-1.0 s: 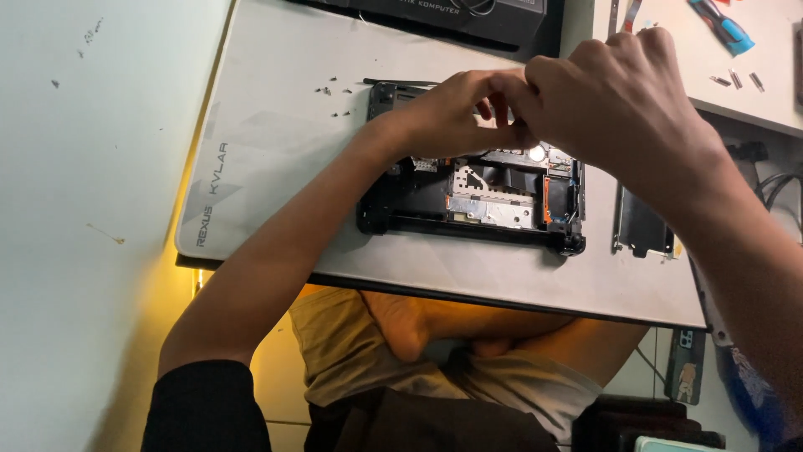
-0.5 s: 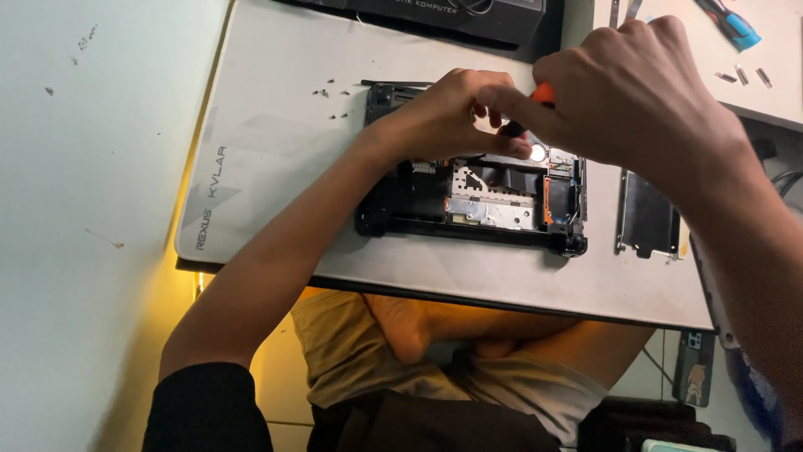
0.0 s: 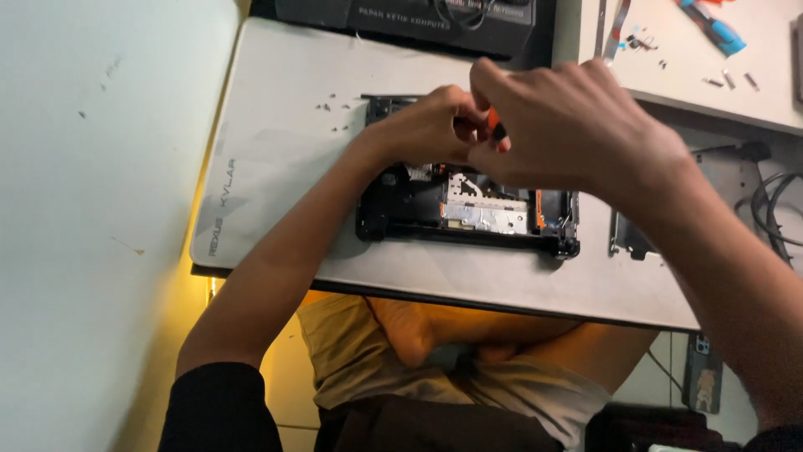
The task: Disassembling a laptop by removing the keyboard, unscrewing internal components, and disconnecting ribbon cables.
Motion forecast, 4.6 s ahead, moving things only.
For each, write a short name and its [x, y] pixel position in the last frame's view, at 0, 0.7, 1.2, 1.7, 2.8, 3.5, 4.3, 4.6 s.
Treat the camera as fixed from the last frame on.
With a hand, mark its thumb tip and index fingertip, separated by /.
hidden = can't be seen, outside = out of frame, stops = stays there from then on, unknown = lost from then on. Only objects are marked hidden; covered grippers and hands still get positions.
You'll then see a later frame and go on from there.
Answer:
orange and black screwdriver: [494, 124] [501, 115] [505, 107] [511, 106] [514, 120] [515, 111] [515, 115] [507, 124]
left hand: [483, 161]/[478, 151] [493, 170]/[493, 155] [495, 148]/[490, 147] [503, 158]/[493, 150] [503, 159]/[495, 153] [505, 158]/[489, 153] [491, 145]/[494, 146] [483, 143]/[497, 146]
right hand: [480, 127]/[512, 103] [485, 116]/[536, 115] [483, 133]/[525, 93] [476, 112]/[549, 105] [499, 108]/[539, 107] [486, 114]/[556, 105] [501, 114]/[548, 110] [519, 135]/[535, 106]

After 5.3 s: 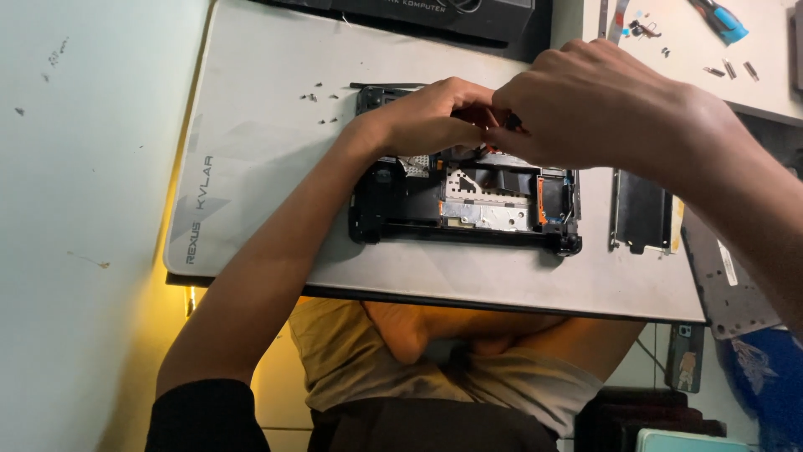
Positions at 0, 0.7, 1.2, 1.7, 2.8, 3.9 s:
orange and black screwdriver: [502, 128] [507, 138] [503, 138] [503, 141] [499, 149] [487, 138]
left hand: [490, 142]/[497, 144] [483, 149]/[489, 151] [455, 96]/[485, 101] [465, 109]/[487, 112] [434, 77]/[431, 89] [421, 70]/[422, 79]
right hand: [499, 126]/[529, 126] [528, 143]/[507, 123] [512, 146]/[520, 139] [508, 154]/[516, 140] [517, 147]/[502, 140] [499, 149]/[497, 143]

